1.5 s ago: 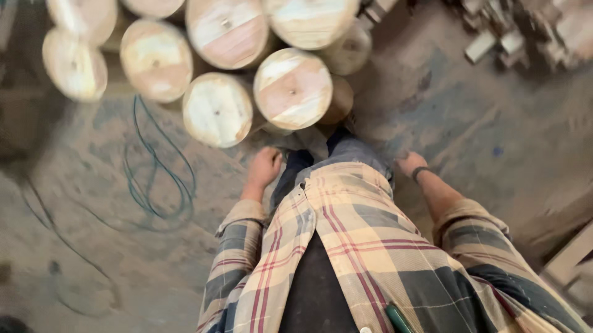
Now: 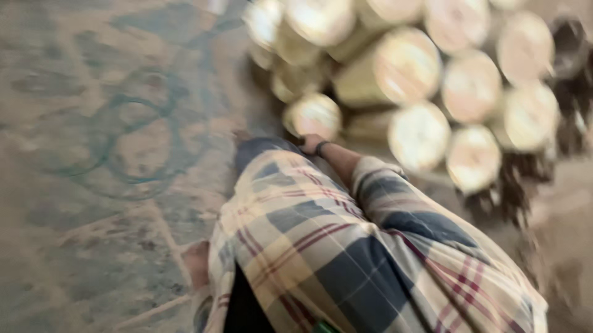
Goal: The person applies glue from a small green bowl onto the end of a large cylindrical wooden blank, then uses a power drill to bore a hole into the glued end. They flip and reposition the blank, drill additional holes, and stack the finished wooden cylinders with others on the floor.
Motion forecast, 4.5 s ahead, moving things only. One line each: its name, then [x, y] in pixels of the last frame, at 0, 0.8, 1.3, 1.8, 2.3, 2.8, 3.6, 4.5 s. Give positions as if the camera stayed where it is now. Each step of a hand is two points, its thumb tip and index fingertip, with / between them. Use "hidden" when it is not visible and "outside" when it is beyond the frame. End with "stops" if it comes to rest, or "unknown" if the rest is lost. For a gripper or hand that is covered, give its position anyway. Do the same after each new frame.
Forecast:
left hand: [212, 233]/[211, 235] [2, 182]/[8, 188] outside outside outside outside outside outside
right hand: [292, 150]/[293, 142] [54, 65]/[66, 60] outside outside unknown

